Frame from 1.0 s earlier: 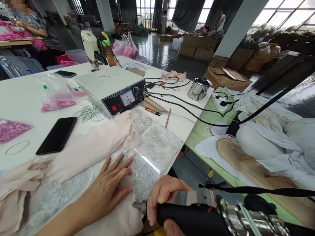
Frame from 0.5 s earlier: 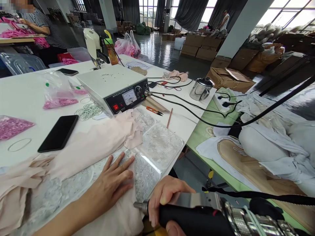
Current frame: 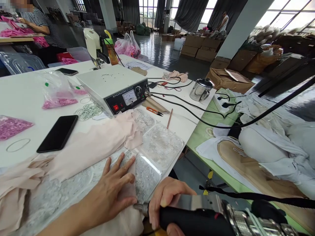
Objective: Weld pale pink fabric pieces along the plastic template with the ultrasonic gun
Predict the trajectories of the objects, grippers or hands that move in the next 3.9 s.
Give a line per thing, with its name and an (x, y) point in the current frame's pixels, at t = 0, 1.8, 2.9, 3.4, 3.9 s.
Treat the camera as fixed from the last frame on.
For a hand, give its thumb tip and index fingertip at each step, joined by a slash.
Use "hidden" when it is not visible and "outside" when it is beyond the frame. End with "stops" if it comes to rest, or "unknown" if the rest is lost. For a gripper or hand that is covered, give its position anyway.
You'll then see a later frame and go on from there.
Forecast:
pale pink fabric piece: (121, 220) (118, 227) (120, 221) (121, 218) (123, 215)
left hand: (133, 194)/(129, 187) (138, 204)/(136, 186) (136, 205)/(135, 185) (139, 207)/(134, 183) (140, 206)/(133, 183)

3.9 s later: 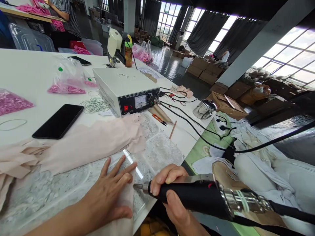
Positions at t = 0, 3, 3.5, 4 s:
pale pink fabric piece: (112, 224) outside outside outside
left hand: (131, 217)/(128, 189) (116, 187)/(116, 174) (116, 214)/(117, 198) outside/(73, 224)

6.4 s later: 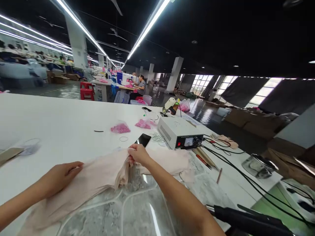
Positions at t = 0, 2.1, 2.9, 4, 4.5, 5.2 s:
black ultrasonic welding gun: (246, 222) (246, 222) (246, 222) (246, 222) (254, 212) (251, 200)
pale pink fabric piece: hidden (127, 212) (139, 217) (155, 206) (161, 195) (156, 199)
right hand: (124, 148)/(126, 145) (168, 197)/(160, 184) (169, 206)/(165, 198) (217, 230)/(215, 235) (251, 211)/(242, 197) (251, 198)/(239, 190)

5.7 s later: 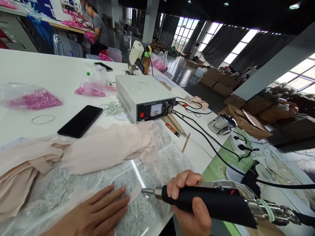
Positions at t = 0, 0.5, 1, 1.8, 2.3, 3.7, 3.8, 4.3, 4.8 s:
black ultrasonic welding gun: (209, 202) (207, 201) (201, 198) (194, 204) (189, 205) (206, 214) (207, 216) (202, 203) (200, 195)
pale pink fabric piece: (89, 215) (88, 215) (87, 216) (81, 222) (79, 226) outside outside outside outside
left hand: (108, 221)/(128, 213) (110, 221)/(129, 213) (110, 220)/(130, 215) (111, 223)/(131, 209) (111, 223)/(131, 208) (106, 216)/(127, 203) (103, 216)/(124, 202) (103, 219)/(123, 203) (98, 227)/(132, 205)
right hand: (199, 195)/(188, 187) (193, 193)/(185, 187) (188, 188)/(179, 183) (178, 199)/(172, 191) (173, 201)/(167, 193) (182, 203)/(177, 192) (184, 203)/(179, 192) (177, 191)/(176, 183) (179, 183)/(176, 176)

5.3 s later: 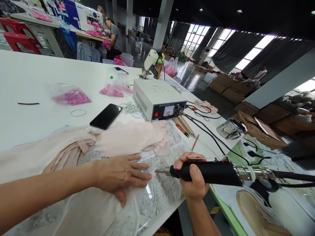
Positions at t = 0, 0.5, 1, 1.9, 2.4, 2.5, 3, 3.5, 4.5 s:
black ultrasonic welding gun: (207, 172) (208, 171) (207, 169) (200, 185) (198, 191) (195, 190) (192, 197) (188, 202) (178, 208)
pale pink fabric piece: (94, 210) (92, 208) (93, 209) (91, 213) (87, 216) (88, 215) (87, 219) (81, 225) (82, 227)
left hand: (130, 206)/(151, 191) (129, 203)/(134, 195) (125, 204)/(134, 193) (124, 207)/(133, 195) (128, 213)/(135, 197) (129, 214)/(135, 198) (128, 214)/(134, 198) (129, 216)/(134, 198) (126, 207)/(133, 198)
right hand: (192, 163)/(188, 161) (192, 163)/(189, 159) (190, 161)/(189, 158) (188, 178)/(182, 173) (184, 185)/(178, 179) (182, 186)/(177, 180) (179, 194)/(171, 186) (175, 197)/(169, 191) (165, 210)/(158, 198)

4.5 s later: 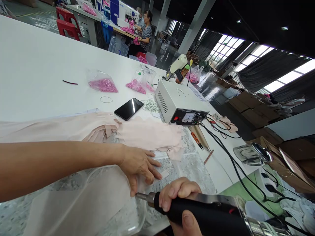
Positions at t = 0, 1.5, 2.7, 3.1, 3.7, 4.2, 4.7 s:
black ultrasonic welding gun: (204, 215) (263, 216) (213, 178) (208, 174) (209, 177) (208, 177) (212, 174)
pale pink fabric piece: (96, 200) (131, 190) (133, 196) (135, 188) (130, 187) stops
left hand: (134, 197)/(142, 190) (154, 212)/(172, 205) (131, 199)/(148, 187) (137, 189)/(152, 179) (134, 189)/(145, 180) (135, 188)/(146, 180) (135, 188)/(144, 182)
right hand: (188, 212)/(181, 198) (245, 202)/(235, 189) (206, 169)/(198, 165) (201, 168)/(193, 163) (200, 171)/(194, 165) (200, 172)/(193, 165) (203, 168)/(196, 160)

